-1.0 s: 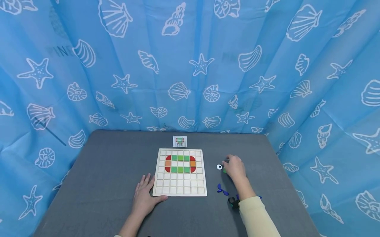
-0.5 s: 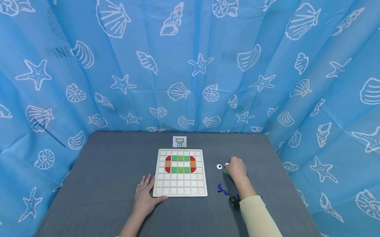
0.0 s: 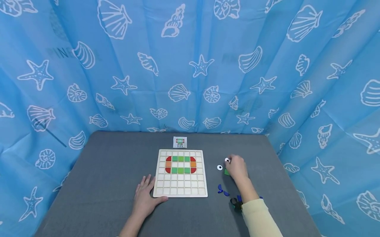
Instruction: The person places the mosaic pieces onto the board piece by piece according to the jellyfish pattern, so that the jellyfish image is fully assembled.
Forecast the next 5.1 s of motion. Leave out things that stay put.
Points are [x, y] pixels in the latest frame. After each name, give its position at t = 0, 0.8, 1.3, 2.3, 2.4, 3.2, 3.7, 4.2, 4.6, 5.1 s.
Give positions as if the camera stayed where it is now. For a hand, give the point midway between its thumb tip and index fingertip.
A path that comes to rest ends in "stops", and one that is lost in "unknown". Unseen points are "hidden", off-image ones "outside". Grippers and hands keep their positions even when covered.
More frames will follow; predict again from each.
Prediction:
white round eye piece: [227, 160] [211, 155] [197, 157] [187, 164] stops
right hand: [231, 161] [214, 156] [200, 158] [189, 165] [189, 165] [200, 161] [214, 162] [222, 166] [223, 167] [216, 164]

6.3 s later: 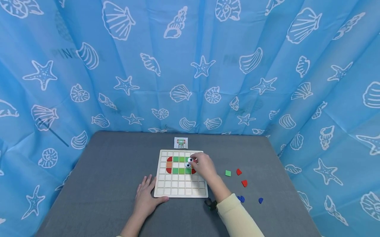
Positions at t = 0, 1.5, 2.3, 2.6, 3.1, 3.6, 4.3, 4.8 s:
white round eye piece: [191, 160] [176, 164] stops
green square tile: [228, 173] [228, 173] [228, 173] [228, 173] [228, 173] [227, 173] [221, 170] [207, 168]
right hand: [193, 161] [177, 165] [192, 164] [202, 166] [219, 168] [228, 173] [224, 171] [209, 169]

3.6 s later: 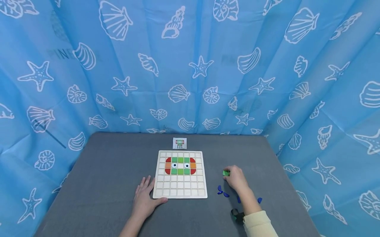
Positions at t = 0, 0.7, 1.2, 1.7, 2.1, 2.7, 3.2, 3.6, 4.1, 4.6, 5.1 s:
green square tile: [226, 173] [220, 170] [206, 169] [190, 170] [181, 175] stops
right hand: [228, 174] [223, 171] [208, 170] [194, 171] [184, 176] [183, 179] [184, 178] [194, 173] [212, 171] [229, 169] [239, 173]

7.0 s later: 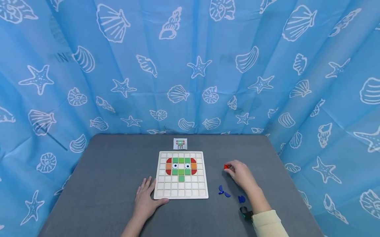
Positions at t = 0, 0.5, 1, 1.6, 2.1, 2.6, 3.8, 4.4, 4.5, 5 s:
red quarter-circle tile: [226, 167] [210, 167] [195, 170] [187, 178] stops
red quarter-circle tile: [244, 183] [244, 183] [244, 183] [244, 183] [244, 183] [244, 183] [242, 179] [233, 173] [229, 171] [217, 170]
right hand: [229, 169] [212, 169] [196, 173] [189, 179] [193, 177] [211, 173] [245, 181] [236, 174] [232, 172] [219, 171]

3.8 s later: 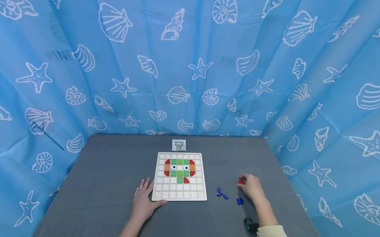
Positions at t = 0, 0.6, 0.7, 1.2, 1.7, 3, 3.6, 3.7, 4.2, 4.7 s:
red quarter-circle tile: [240, 181] [232, 175] [228, 173] [216, 172] [216, 174] [175, 178] stops
right hand: [243, 183] [234, 176] [230, 173] [218, 172] [219, 175] [178, 180] [175, 181] [176, 181] [175, 181] [190, 182]

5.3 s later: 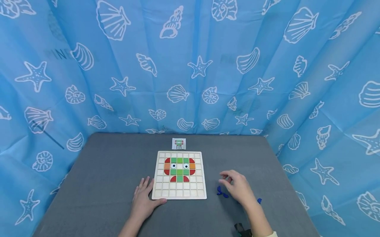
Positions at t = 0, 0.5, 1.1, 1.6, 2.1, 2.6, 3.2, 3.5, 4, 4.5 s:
blue semicircle tile: [259, 201] [258, 197] [256, 194] [255, 193] [242, 183] [228, 178] [205, 177] [194, 179] [187, 185] [187, 185]
right hand: [223, 179] [253, 192] [261, 195] [258, 195] [244, 185] [230, 179] [206, 178] [196, 181] [188, 186] [192, 184]

